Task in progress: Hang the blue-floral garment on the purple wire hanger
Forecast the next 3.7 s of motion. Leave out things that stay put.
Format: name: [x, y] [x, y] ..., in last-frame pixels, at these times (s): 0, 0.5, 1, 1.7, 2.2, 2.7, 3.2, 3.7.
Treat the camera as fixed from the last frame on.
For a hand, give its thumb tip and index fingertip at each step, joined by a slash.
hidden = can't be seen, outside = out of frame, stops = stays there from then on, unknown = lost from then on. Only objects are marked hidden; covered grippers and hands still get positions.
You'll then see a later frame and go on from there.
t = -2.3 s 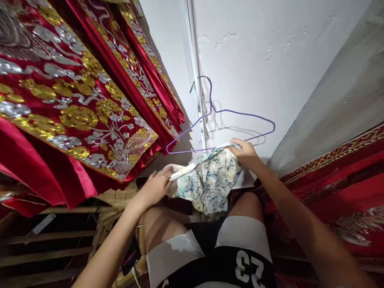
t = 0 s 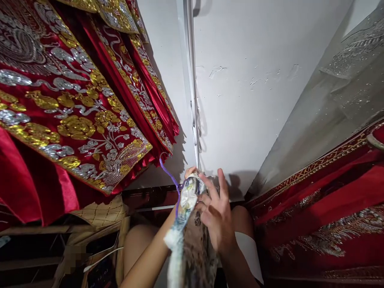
blue-floral white garment: hidden hidden [181, 181] [188, 179] [196, 175] [193, 181] [190, 177] [206, 195]
right hand: [203, 216]/[216, 173] [224, 206]/[218, 209] [198, 209]/[201, 214] [198, 209]/[197, 219] [197, 168]/[197, 177] [193, 149]/[192, 158] [197, 199]/[197, 208] [200, 188]/[188, 199]

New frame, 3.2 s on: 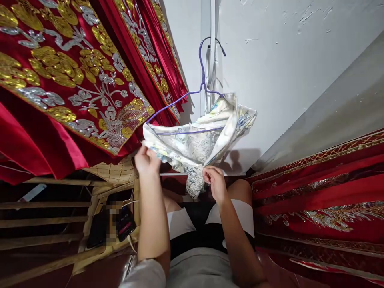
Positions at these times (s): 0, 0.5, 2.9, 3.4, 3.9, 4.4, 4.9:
blue-floral white garment: [198, 148] [216, 166] [219, 133] [206, 150] [196, 162] [198, 154] [201, 156]
purple wire hanger: [199, 106] [199, 106] [196, 70] [208, 93] [223, 118] [213, 115] [213, 115]
left hand: [149, 142]/[154, 140] [204, 167]/[207, 165] [169, 103]/[167, 106] unknown
right hand: [205, 169]/[205, 178] [211, 159]/[196, 168] [307, 100]/[265, 106] [214, 162]/[206, 128] [253, 146]/[257, 119] [221, 160]/[222, 131] [206, 186]/[209, 196]

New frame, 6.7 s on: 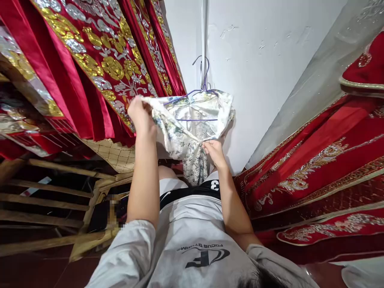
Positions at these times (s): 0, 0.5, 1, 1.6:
blue-floral white garment: [193, 130] [203, 149] [199, 160] [194, 152]
left hand: [141, 98]/[145, 101] [180, 132]/[180, 137] [203, 128]/[202, 128] [175, 152]/[167, 149]
right hand: [203, 142]/[204, 148] [198, 156]/[201, 160] [199, 139]/[197, 141] [206, 121]/[213, 126]

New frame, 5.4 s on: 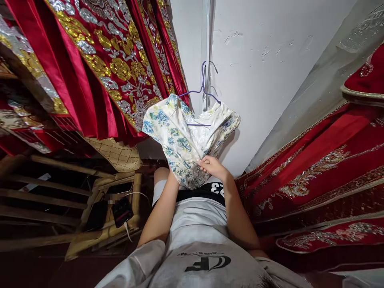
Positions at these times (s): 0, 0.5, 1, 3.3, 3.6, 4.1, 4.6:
blue-floral white garment: [189, 138] [193, 137] [198, 137] [201, 166] [202, 161] [195, 154] [199, 153]
purple wire hanger: [202, 102] [201, 104] [201, 104] [201, 104] [201, 104] [201, 104] [209, 107]
left hand: [184, 155]/[186, 153] [184, 155]/[185, 153] [200, 166]/[201, 165] [206, 137]/[207, 133] [196, 150]/[193, 160] [170, 161]/[164, 156] [176, 131]/[172, 130]
right hand: [195, 162]/[200, 166] [196, 162]/[200, 166] [196, 162]/[198, 167] [200, 137]/[191, 141] [202, 148]/[202, 142] [204, 120]/[204, 118] [213, 124]/[215, 130]

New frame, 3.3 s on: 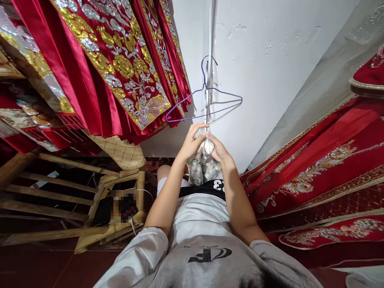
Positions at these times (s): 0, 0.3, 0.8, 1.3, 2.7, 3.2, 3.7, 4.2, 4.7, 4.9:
blue-floral white garment: [204, 162] [205, 157] [198, 151] [202, 150] [207, 136] [172, 154] [200, 137] [202, 139] [197, 133] [197, 136]
purple wire hanger: [205, 101] [205, 101] [205, 101] [212, 104] [205, 91] [157, 102] [218, 103] [209, 98] stops
left hand: [208, 134]/[210, 130] [199, 147]/[195, 157] [173, 158]/[167, 153] [179, 128]/[175, 127] [177, 99]/[175, 103] [164, 84]/[172, 103] unknown
right hand: [203, 133]/[194, 138] [205, 144]/[204, 139] [206, 117]/[206, 115] [215, 121]/[218, 127] [250, 102]/[233, 107] [211, 139]/[203, 119] [231, 123]/[239, 102] [219, 130]/[221, 113] [201, 148]/[204, 156] [206, 150]/[207, 157]

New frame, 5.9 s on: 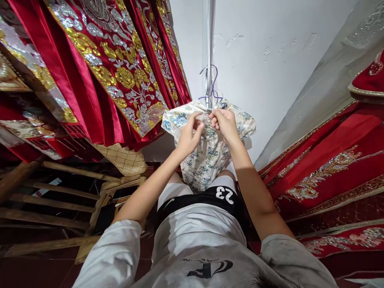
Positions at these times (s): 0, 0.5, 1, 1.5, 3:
blue-floral white garment: [207, 144] [199, 136] [207, 151] [215, 179] [195, 153]
left hand: [206, 130]/[206, 121] [159, 100]/[163, 104] unknown
right hand: [210, 108]/[210, 118] [210, 146]/[210, 154] [203, 167]/[206, 174] [225, 142]/[206, 154] [217, 129]/[219, 131]

